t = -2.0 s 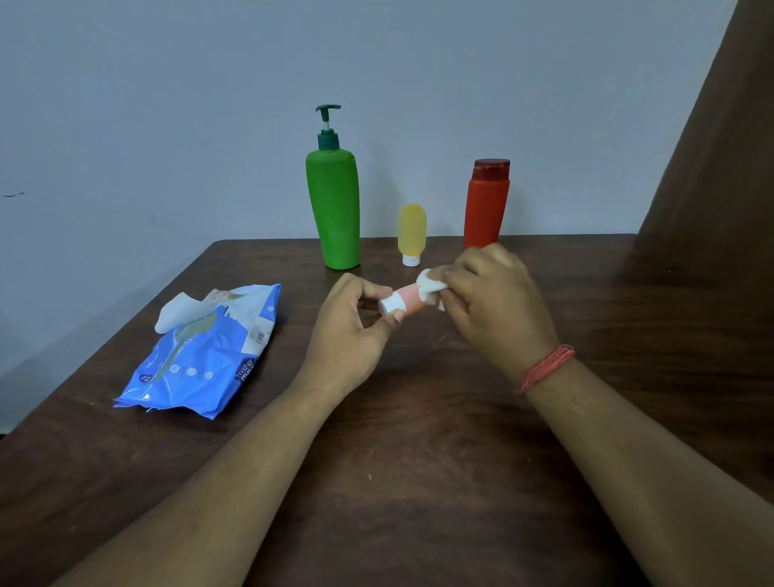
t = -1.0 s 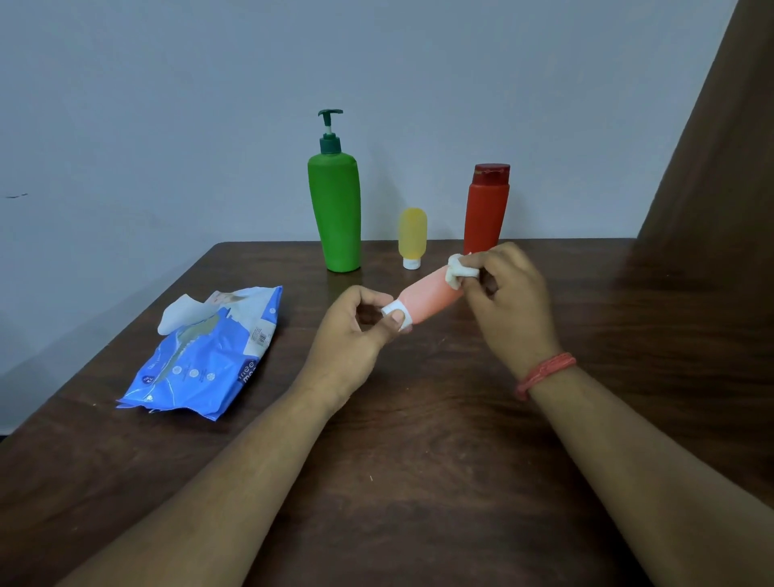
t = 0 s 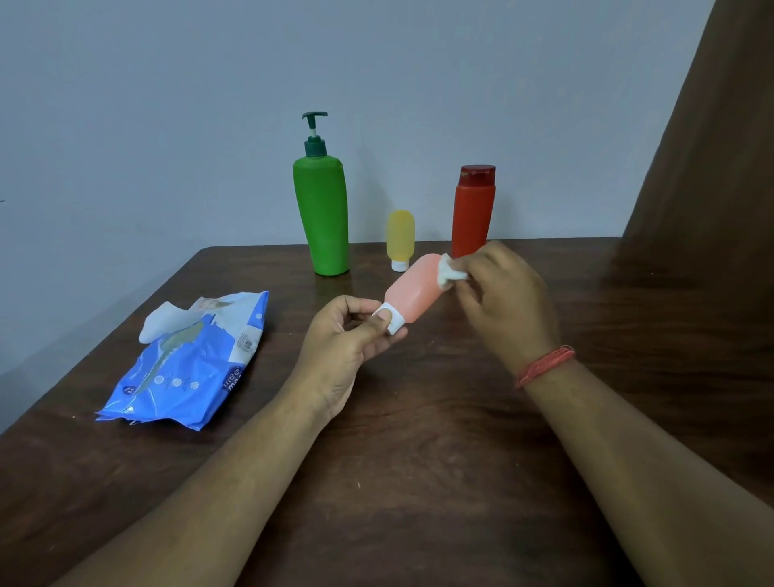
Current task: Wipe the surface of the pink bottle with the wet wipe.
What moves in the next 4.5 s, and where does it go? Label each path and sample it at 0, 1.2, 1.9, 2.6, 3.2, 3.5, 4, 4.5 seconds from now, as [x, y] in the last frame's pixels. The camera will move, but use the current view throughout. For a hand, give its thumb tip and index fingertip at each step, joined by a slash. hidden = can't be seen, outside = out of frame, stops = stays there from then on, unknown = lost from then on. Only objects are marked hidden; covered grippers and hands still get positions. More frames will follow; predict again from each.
small pink bottle: [412, 292] [423, 299] [406, 283] [416, 304] [407, 306] [408, 288] [407, 285] [395, 277]
white wet wipe: [449, 272] [452, 264] [430, 283] [439, 269] [427, 294] [452, 274] [414, 291] [388, 313]
left hand: [386, 318]/[383, 312] [402, 334]/[395, 323] [386, 322]/[381, 314] [399, 332]/[389, 318] [388, 321]/[381, 305] [381, 315]/[373, 307] [398, 327]/[387, 318] [400, 327]/[381, 312]
right hand: [461, 280]/[454, 264] [460, 270]/[457, 257] [439, 285]/[435, 277] [447, 281]/[442, 269] [440, 295]/[429, 278] [457, 274]/[455, 265] [428, 295]/[423, 285] [401, 321]/[389, 309]

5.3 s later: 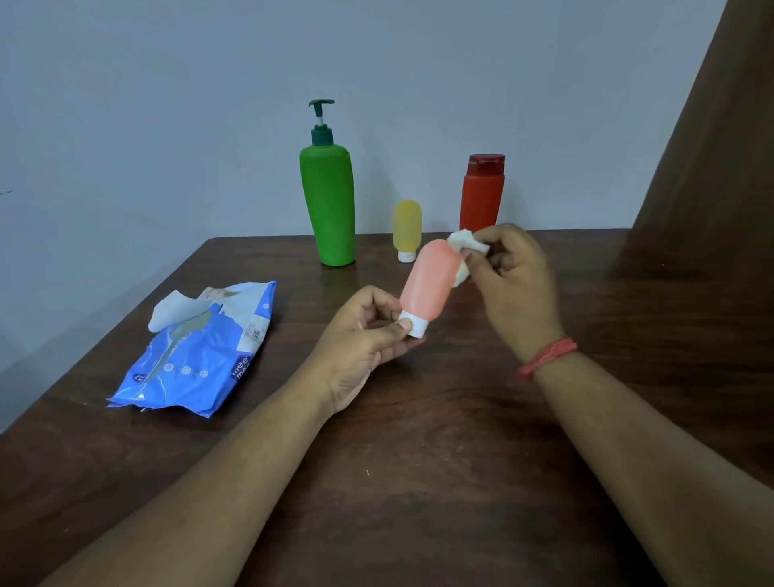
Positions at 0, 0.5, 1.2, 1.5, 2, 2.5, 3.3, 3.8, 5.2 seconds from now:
small pink bottle: [429, 284] [396, 261] [397, 261] [395, 263] [387, 254] [392, 256] [415, 277] [397, 267] [428, 294]
white wet wipe: [464, 248] [407, 301] [404, 303] [409, 295] [390, 317] [396, 308] [454, 247] [406, 291] [461, 254]
left hand: [408, 328]/[400, 319] [386, 308]/[382, 300] [385, 307]/[382, 300] [389, 310]/[385, 300] [376, 297]/[380, 294] [376, 300]/[384, 290] [389, 314]/[395, 307] [388, 303]/[394, 301] [393, 305]/[416, 320]
right hand: [466, 250]/[467, 243] [415, 306]/[412, 297] [413, 305]/[412, 300] [417, 299]/[418, 294] [404, 318]/[396, 307] [408, 310]/[404, 301] [449, 254]/[454, 248] [413, 300]/[411, 292] [473, 261]/[467, 252]

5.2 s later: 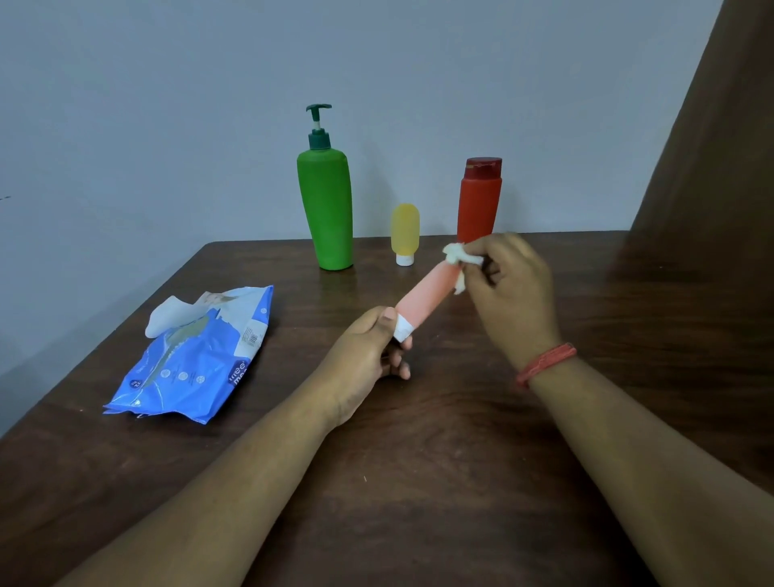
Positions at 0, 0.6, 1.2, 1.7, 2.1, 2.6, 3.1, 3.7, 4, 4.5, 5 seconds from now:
small pink bottle: [426, 298] [404, 282] [410, 279] [409, 281] [403, 279] [403, 286] [408, 288] [406, 296] [417, 301] [398, 290] [409, 292]
white wet wipe: [458, 258] [391, 313] [437, 277] [437, 274] [430, 277] [424, 282] [448, 266] [427, 273] [444, 264] [413, 285] [429, 264]
left hand: [391, 309]/[413, 324] [379, 306]/[399, 318] [385, 300]/[416, 308] [382, 299]/[413, 307] [397, 307]/[412, 310] [403, 317]/[398, 317] [404, 317]/[400, 318] [404, 325]/[400, 321] [412, 331]/[405, 328] [398, 318]/[397, 320] [407, 323]/[409, 324]
right hand: [470, 264]/[464, 256] [410, 318]/[397, 311] [446, 281]/[444, 278] [440, 278]/[442, 277] [426, 278]/[431, 279] [427, 288]/[425, 275] [455, 258]/[457, 247] [432, 285]/[426, 267] [450, 272]/[445, 260] [423, 297]/[416, 282] [443, 276]/[434, 263]

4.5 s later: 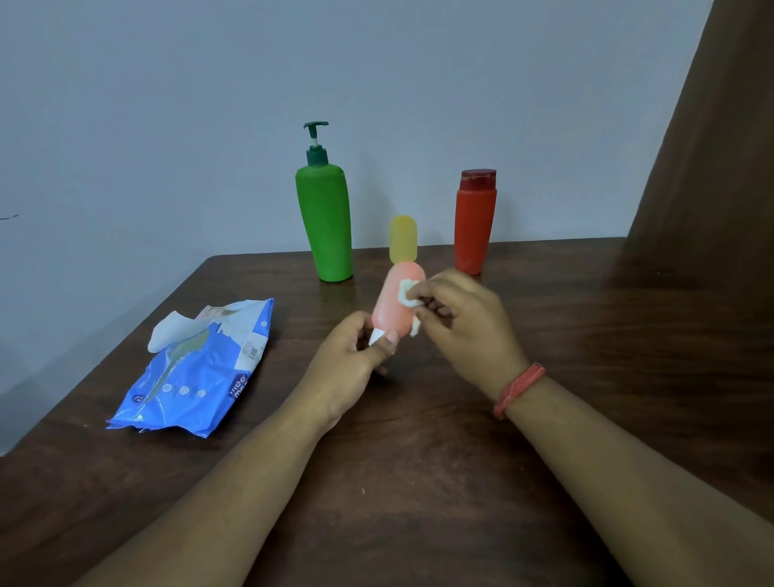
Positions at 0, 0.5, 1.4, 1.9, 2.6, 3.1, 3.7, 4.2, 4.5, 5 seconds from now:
small pink bottle: [395, 301] [406, 303] [398, 315] [402, 312] [394, 278] [382, 282] [371, 279] [366, 288] [370, 275] [366, 280]
white wet wipe: [410, 297] [425, 275] [428, 287] [430, 303] [418, 310] [411, 308] [400, 319] [386, 322] stops
left hand: [396, 329]/[394, 330] [404, 334]/[407, 334] [381, 333]/[374, 313] [363, 331]/[371, 309] [395, 317]/[390, 312] [396, 317]/[412, 317] [382, 313]/[400, 304] [388, 323]/[381, 310] [384, 322]/[387, 309] [385, 321]/[394, 307]
right hand: [419, 308]/[412, 293] [439, 287]/[430, 275] [454, 296]/[432, 282] [449, 309]/[422, 298] [426, 300]/[419, 287] [411, 303]/[409, 294] [409, 315]/[399, 304] [400, 320]/[392, 308] [400, 313]/[390, 302] [406, 311]/[394, 299]

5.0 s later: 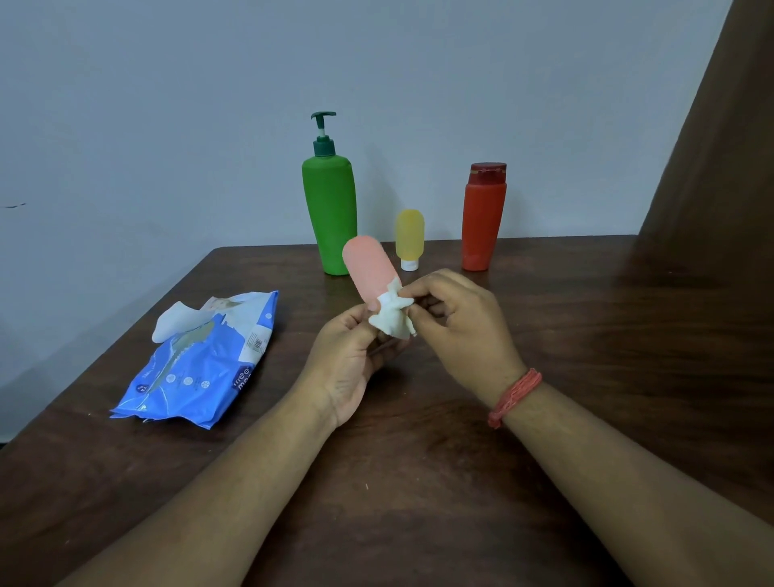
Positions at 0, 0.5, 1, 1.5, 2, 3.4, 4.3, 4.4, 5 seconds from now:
small pink bottle: [373, 274] [353, 294] [355, 296] [356, 294] [357, 293] [515, 262] [545, 236] stops
white wet wipe: [392, 312] [398, 303] [392, 311] [408, 305] [415, 305] [601, 254] stops
left hand: [392, 316]/[400, 302] [383, 295]/[402, 295] [391, 300]/[412, 295] [389, 297]/[413, 297] [401, 308]/[395, 301] [534, 292]/[494, 277] [547, 257]/[524, 251] [543, 255]/[524, 251] [535, 258]/[517, 251]
right hand: [413, 306]/[401, 293] [415, 306]/[407, 298] [412, 305]/[404, 299] [422, 305]/[416, 297] [416, 308]/[414, 295] [598, 262]/[622, 259] [599, 258]/[623, 258] [596, 258]/[620, 258] [594, 259]/[616, 258]

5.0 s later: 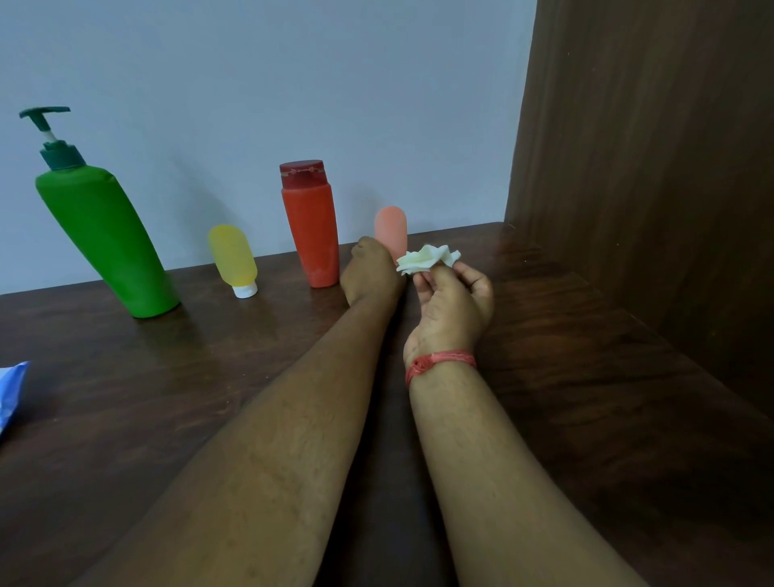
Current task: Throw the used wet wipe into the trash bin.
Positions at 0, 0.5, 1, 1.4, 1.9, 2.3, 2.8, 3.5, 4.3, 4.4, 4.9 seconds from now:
white wet wipe: [427, 258] [426, 261] [246, 379] [89, 576] [124, 484] [108, 434] outside outside outside outside outside
left hand: [390, 262]/[371, 255] [403, 285]/[367, 272] [209, 409]/[168, 349] [42, 563]/[10, 457] [57, 476]/[84, 420] [66, 417]/[77, 452] outside outside outside outside outside
right hand: [424, 264]/[446, 262] [425, 271]/[446, 265] [258, 374]/[255, 365] [124, 553]/[83, 562] [155, 453]/[130, 451] [123, 406]/[120, 401] outside outside outside outside outside

